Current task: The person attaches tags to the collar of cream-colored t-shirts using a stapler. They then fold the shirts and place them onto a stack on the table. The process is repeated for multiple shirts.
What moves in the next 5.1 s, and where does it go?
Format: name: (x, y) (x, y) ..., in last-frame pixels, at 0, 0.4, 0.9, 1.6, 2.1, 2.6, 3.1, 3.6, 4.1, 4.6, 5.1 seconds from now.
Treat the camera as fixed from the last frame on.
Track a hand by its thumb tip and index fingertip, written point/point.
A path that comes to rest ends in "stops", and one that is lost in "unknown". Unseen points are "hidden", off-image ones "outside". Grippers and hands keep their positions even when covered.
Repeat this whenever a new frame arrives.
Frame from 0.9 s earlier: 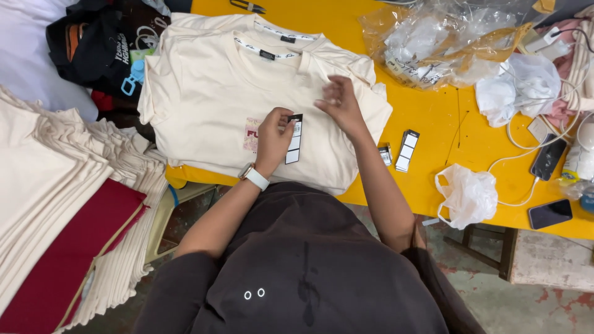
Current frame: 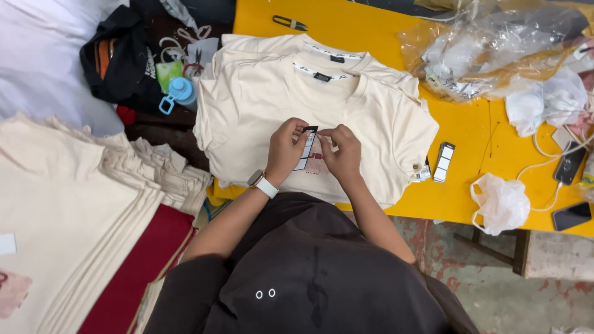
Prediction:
black and white hang tag: (305, 148) (313, 140) (310, 143) (312, 146) (313, 146) (292, 129) (301, 129) (308, 130) stops
thin black tag string: (318, 135) (322, 127) (326, 128) (326, 129) (323, 130) (327, 121) (332, 112) (336, 104) (336, 107) (334, 99) (330, 94)
left hand: (307, 132)/(306, 126) (313, 128)/(317, 126) (316, 126)/(317, 120) (318, 129)/(319, 123) (318, 133)/(321, 126) (324, 140)/(328, 140) (325, 130)/(333, 133) (314, 88)/(317, 88) (317, 90)/(319, 88) (318, 83)/(317, 87) (319, 81)/(317, 87)
right hand: (319, 136)/(319, 134) (321, 130)/(320, 130) (328, 130)/(328, 129) (328, 132)/(327, 132) (326, 133)/(324, 133) (332, 138)/(324, 131) (334, 104)/(330, 107) (337, 86)/(339, 78) (335, 88)/(336, 82) stops

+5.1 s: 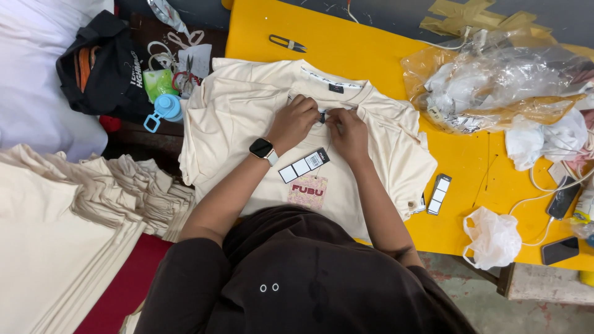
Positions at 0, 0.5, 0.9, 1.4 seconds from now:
black and white hang tag: (303, 165) (307, 159) (305, 156) (300, 149)
thin black tag string: (328, 128) (325, 128) (319, 124) (311, 118)
left hand: (317, 116)/(314, 122) (312, 160)/(321, 166) (322, 150)/(326, 149) (306, 118)/(307, 115)
right hand: (330, 124)/(330, 114) (327, 124)/(329, 112) (303, 106)/(303, 104) (312, 111)/(311, 113)

